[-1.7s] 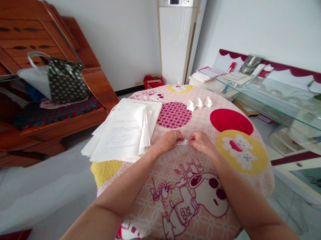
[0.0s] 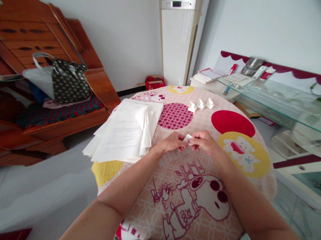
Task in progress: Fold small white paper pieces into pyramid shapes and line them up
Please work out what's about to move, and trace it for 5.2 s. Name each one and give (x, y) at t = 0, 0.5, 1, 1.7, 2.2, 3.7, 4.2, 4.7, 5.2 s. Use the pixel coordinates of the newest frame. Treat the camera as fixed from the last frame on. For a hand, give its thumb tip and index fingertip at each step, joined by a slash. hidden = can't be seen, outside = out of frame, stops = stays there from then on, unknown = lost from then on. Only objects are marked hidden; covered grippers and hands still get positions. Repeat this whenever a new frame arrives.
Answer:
small folded white paper: (188, 139) (190, 137) (192, 135) (193, 133) (193, 133) (185, 132) (183, 134) (184, 134) (188, 133)
left hand: (189, 146)/(188, 147) (188, 144)/(185, 145) (189, 139)/(184, 141) (187, 137)/(184, 139) (188, 136)/(184, 139) (191, 136)/(185, 140) (184, 129)/(180, 136) (184, 130)/(182, 133) (186, 129)/(183, 133)
right hand: (188, 142)/(191, 145) (190, 139)/(194, 145) (193, 136)/(197, 141) (194, 134)/(196, 140) (193, 134)/(196, 139) (190, 136)/(194, 143) (188, 136)/(189, 141) (185, 137)/(186, 140) (189, 136)/(188, 138)

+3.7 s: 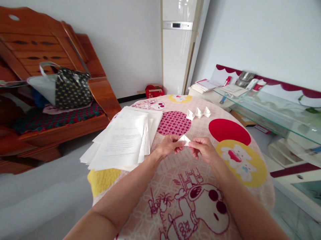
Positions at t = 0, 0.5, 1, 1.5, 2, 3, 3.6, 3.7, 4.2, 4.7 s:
small folded white paper: (184, 140) (182, 142) (183, 142) (186, 141) (187, 142) (185, 145) stops
left hand: (189, 144)/(184, 147) (183, 137)/(179, 143) (182, 138)/(181, 141) (184, 137)/(182, 140) (186, 138)/(184, 141) (186, 139)/(187, 141) (185, 141)/(186, 141) (185, 141)/(186, 142) (185, 141)/(182, 146) (189, 142)/(185, 145)
right hand: (188, 144)/(192, 151) (186, 144)/(188, 149) (184, 145)/(184, 148) (187, 144)/(187, 145) (191, 143)/(186, 141) (190, 143)/(186, 142) (187, 143)/(187, 148) (187, 143)/(187, 148) (185, 144)/(185, 148) (186, 143)/(186, 146)

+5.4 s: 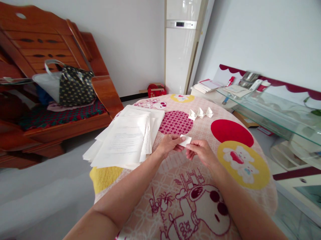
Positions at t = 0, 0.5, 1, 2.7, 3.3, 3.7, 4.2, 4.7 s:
small folded white paper: (185, 141) (187, 141) (183, 145) (183, 154) stops
left hand: (189, 138)/(185, 144) (189, 136)/(185, 143) (191, 140)/(185, 145) (179, 152)/(183, 155) (182, 155)/(183, 156) (179, 151)/(180, 154) (178, 149)/(177, 153) (178, 149)/(178, 151)
right hand: (185, 146)/(187, 151) (188, 146)/(189, 152) (183, 149)/(187, 156) (188, 156)/(187, 158) unknown

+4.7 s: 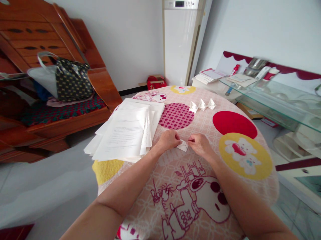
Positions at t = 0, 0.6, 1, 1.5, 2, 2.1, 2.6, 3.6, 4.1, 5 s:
small folded white paper: (183, 146) (186, 137) (188, 137) (189, 139) (190, 143) (192, 141) (194, 138) (191, 139) (189, 139) (190, 132)
left hand: (179, 142)/(179, 143) (185, 133)/(181, 135) (186, 134)/(182, 135) (187, 134)/(183, 136) (191, 138)/(186, 139) (191, 137)/(187, 139) (192, 138)/(188, 140) (194, 139)/(188, 141) (193, 138)/(189, 140) (188, 134)/(185, 132)
right hand: (189, 142)/(189, 145) (193, 132)/(193, 139) (191, 136)/(191, 139) (192, 136)/(192, 139) (189, 137)/(190, 141) (191, 135)/(192, 140) (193, 133)/(195, 138) (189, 133)/(190, 139) (190, 137)/(193, 142) (189, 136)/(189, 138)

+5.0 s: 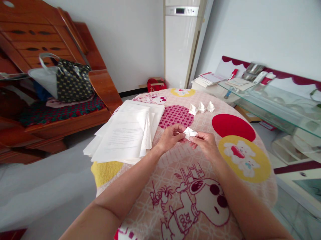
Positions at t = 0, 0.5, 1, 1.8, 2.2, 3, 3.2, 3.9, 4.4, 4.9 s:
small folded white paper: (190, 134) (188, 138) (183, 146) stops
left hand: (187, 136)/(185, 134) (181, 138)/(183, 140) (175, 144)/(179, 147) (178, 149)/(179, 151) (179, 145)/(178, 149) (179, 144)/(174, 148) (179, 144)/(174, 148) (177, 146)/(174, 148) (178, 147)/(175, 147) (177, 145)/(174, 147)
right hand: (189, 138)/(189, 140) (191, 139)/(189, 143) (187, 148)/(186, 151) (186, 150)/(188, 157) (187, 146)/(188, 151) stops

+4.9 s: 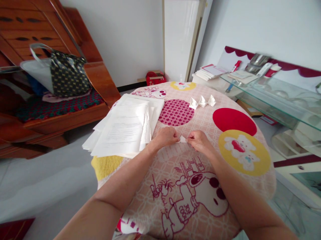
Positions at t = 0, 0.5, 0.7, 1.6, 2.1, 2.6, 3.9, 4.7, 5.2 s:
small folded white paper: (183, 139) (184, 139) (185, 138) (191, 128) (190, 129) (187, 133) (190, 129) (187, 132) (187, 133)
left hand: (177, 139)/(174, 142) (180, 139)/(178, 141) (182, 138)/(179, 140) (190, 129)/(185, 128) (191, 132)/(186, 130) (190, 135)/(186, 133) (190, 133)/(184, 137) (190, 130)/(184, 134) (191, 129)/(186, 133)
right hand: (189, 140)/(189, 144) (188, 141)/(189, 143) (188, 141)/(189, 142) (193, 130)/(191, 129) (193, 131)/(193, 133) (189, 134)/(192, 139) (192, 130)/(195, 136) (190, 133)/(193, 139) (189, 132)/(194, 139)

